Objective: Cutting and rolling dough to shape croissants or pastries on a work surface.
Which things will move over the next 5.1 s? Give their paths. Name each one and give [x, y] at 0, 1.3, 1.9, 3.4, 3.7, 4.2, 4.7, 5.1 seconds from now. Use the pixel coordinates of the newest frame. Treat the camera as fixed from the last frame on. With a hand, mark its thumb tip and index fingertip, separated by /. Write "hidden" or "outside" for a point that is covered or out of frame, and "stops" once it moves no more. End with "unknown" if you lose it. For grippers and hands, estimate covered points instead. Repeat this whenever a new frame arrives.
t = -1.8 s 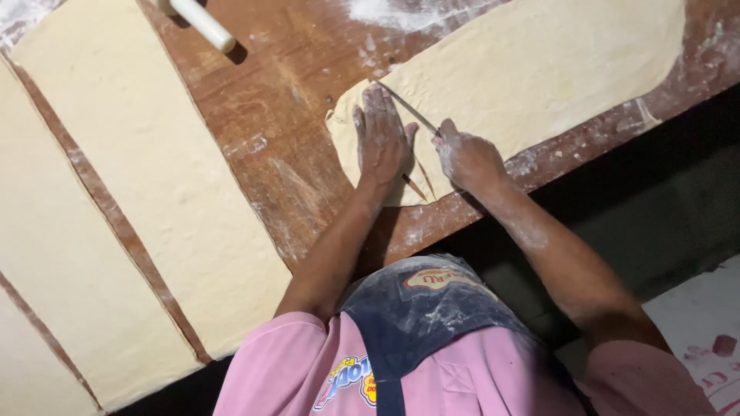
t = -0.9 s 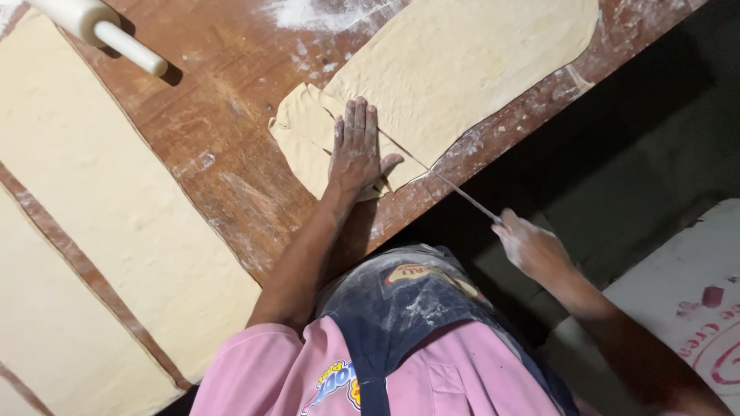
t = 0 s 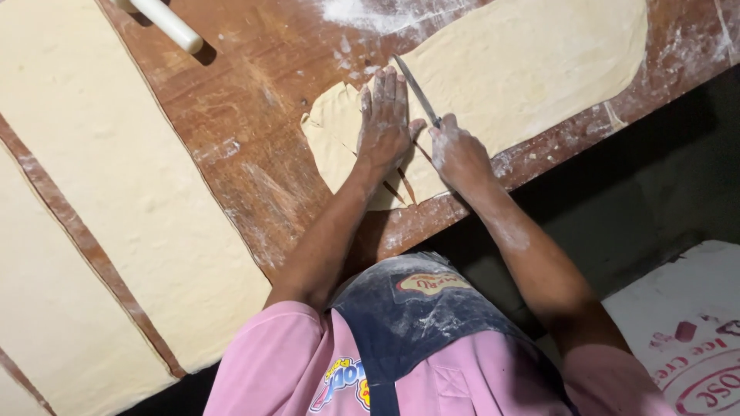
kitchen knife with dark handle: [427, 106] [500, 133] [450, 96] [556, 189] [490, 103] [467, 93] [514, 183] [554, 195]
left hand: [426, 119]/[399, 75] [442, 129]/[415, 85] [438, 112]/[408, 78] [491, 170]/[460, 101] [486, 139]/[450, 73] [464, 100]/[437, 58] [468, 105]/[444, 58] [474, 107]/[442, 59]
right hand: [434, 133]/[445, 131] [514, 174]/[510, 163] [466, 120]/[477, 115] [567, 222]/[574, 220] [496, 141]/[496, 133] [476, 122]/[485, 120] [523, 213]/[534, 214] [565, 225]/[568, 229]

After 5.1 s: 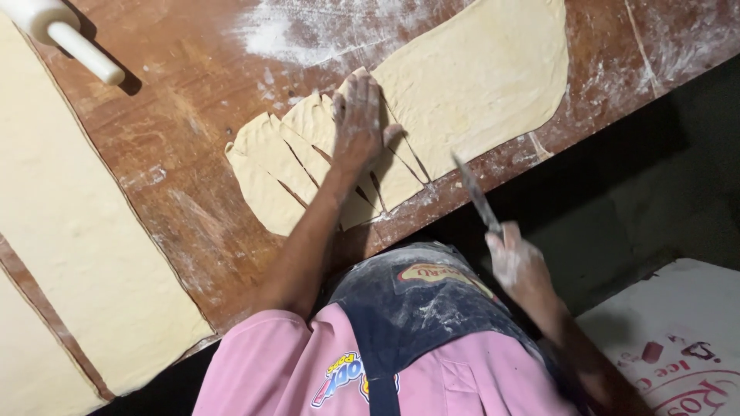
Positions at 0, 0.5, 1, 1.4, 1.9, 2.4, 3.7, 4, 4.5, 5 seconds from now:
kitchen knife with dark handle: [483, 208] [412, 105] [422, 119] [466, 175] [512, 216] [432, 97] [514, 154] [465, 103] [451, 93] [513, 170]
left hand: [403, 124]/[371, 80] [409, 134]/[380, 88] [409, 115]/[374, 82] [419, 119]/[383, 81] [443, 165]/[413, 98] [434, 115]/[405, 71] [450, 136]/[426, 88] [452, 119]/[423, 79] [446, 105]/[415, 72] [442, 101]/[413, 70]
right hand: [494, 236]/[499, 241] [426, 127]/[439, 125] [435, 144]/[447, 142] [478, 201]/[492, 200] [526, 244]/[532, 243] [440, 124]/[448, 125] [517, 189]/[521, 184] [478, 132]/[486, 131] [462, 116]/[474, 116] [526, 198]/[538, 190]

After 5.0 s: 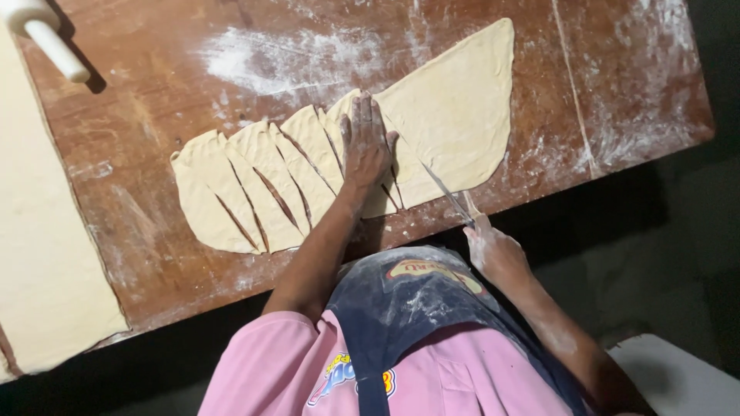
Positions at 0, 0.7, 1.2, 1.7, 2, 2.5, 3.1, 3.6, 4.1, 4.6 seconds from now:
kitchen knife with dark handle: [456, 203] [486, 204] [429, 122] [465, 210] [467, 221] [487, 165] [460, 121] [506, 210] [522, 236] [486, 117]
left hand: [396, 133]/[372, 102] [436, 189]/[404, 124] [430, 136]/[408, 96] [427, 130]/[406, 93] [430, 131]/[408, 91] [452, 155]/[430, 109] [453, 142]/[430, 100] [450, 132]/[427, 97] [478, 181]/[456, 117] [481, 137]/[454, 86]
right hand: [465, 231]/[477, 225] [489, 232]/[496, 234] [433, 148]/[441, 152] [470, 240]/[480, 240] [470, 250]/[480, 254] [491, 201]/[490, 195] [469, 140]/[481, 142] [512, 235]/[526, 226] [535, 266]/[546, 267] [490, 149]/[494, 146]

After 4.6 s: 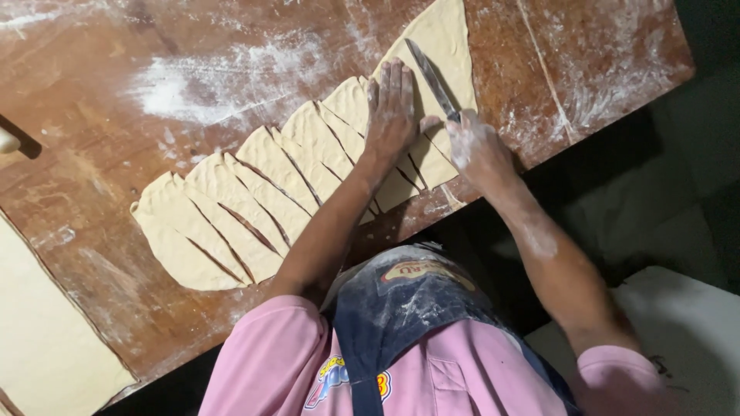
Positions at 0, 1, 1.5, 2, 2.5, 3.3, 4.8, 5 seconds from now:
kitchen knife with dark handle: [442, 97] [476, 189] [508, 152] [454, 90] [488, 144] [513, 148] [511, 94] [511, 94]
short pointed dough scrap: hidden hidden hidden hidden [450, 64] [458, 63] hidden outside
narrow dough strip: hidden hidden hidden hidden hidden [540, 86] [540, 86] [541, 56]
left hand: [441, 118]/[403, 68] [426, 92]/[397, 52] [442, 116]/[415, 69] [445, 119]/[420, 71] [451, 114]/[413, 70] [466, 108]/[441, 52] unknown
right hand: [451, 131]/[455, 126] [483, 214]/[494, 218] [520, 185]/[522, 186] [475, 111]/[483, 109] [503, 169]/[512, 164] [513, 180]/[515, 181] [496, 122]/[510, 113] [465, 118]/[489, 98]

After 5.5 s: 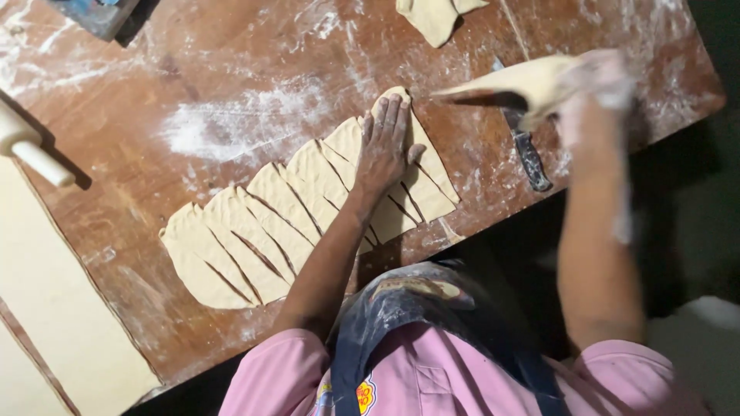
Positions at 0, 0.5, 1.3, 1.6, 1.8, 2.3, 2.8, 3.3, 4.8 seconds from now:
kitchen knife with dark handle: [519, 129] [519, 129] [519, 129] [519, 129] [519, 129] [519, 129] [519, 129] [519, 129] [359, 120]
blue digital scale with steel tray: [95, 12] [95, 12] [95, 12] [95, 12] [95, 12] outside outside [69, 22] [69, 22]
short pointed dough scrap: [436, 16] [436, 16] [436, 16] [436, 16] [436, 16] [436, 16] [436, 16] [436, 16] [349, 59]
narrow dough strip: [532, 81] [557, 63] [457, 145] stops
long dough triangle: [427, 159] [418, 146] [298, 133] [70, 71] outside outside outside stops
left hand: [424, 144]/[403, 102] [386, 113]/[384, 91] [257, 92]/[270, 73] [2, 24]/[15, 18] outside outside outside/[32, 48] outside [329, 86]/[319, 80]
right hand: [565, 80]/[582, 60] [584, 51]/[608, 32] [373, 152]/[368, 152] [230, 66]/[233, 75] outside outside outside [417, 124]/[416, 113] [384, 154]/[385, 147]

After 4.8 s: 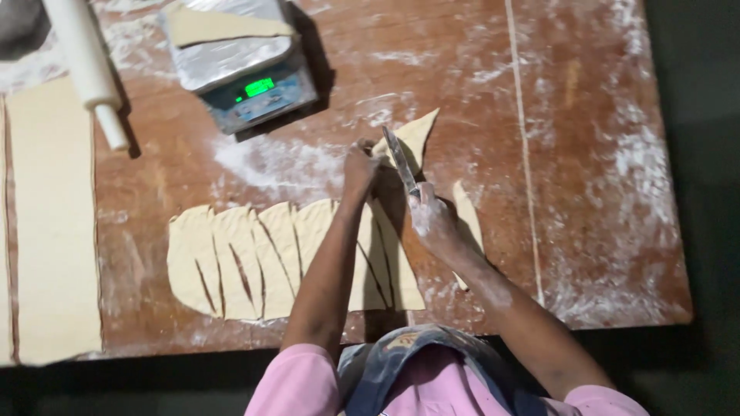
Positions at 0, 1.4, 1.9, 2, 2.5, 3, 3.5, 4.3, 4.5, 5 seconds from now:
kitchen knife with dark handle: [406, 176] [164, 143] [164, 143] [164, 143] [164, 143] [164, 143] [224, 93] [393, 192] [472, 263] [397, 247]
short pointed dough scrap: [409, 140] [247, 76] stops
long dough triangle: [222, 27] [222, 27] [222, 27] [222, 27] [222, 27] [224, 26] [66, 14] [343, 86] [405, 44] [379, 138]
left hand: [382, 152]/[376, 146] [188, 30]/[190, 27] [180, 33]/[170, 5] [180, 31]/[178, 14] [210, 43]/[184, 26] [184, 25]/[174, 17] [39, 7]/outside [324, 74]/[314, 40] [376, 38]/[363, 10] [380, 188]/[376, 177]
right hand: [411, 204]/[415, 199] [217, 33]/[199, 14] [226, 41]/[202, 15] [224, 41]/[202, 18] [375, 148]/[375, 135] [367, 168]/[383, 155] [382, 180]/[386, 163] [432, 213]/[433, 197] [477, 258]/[478, 248] [428, 244]/[431, 243]

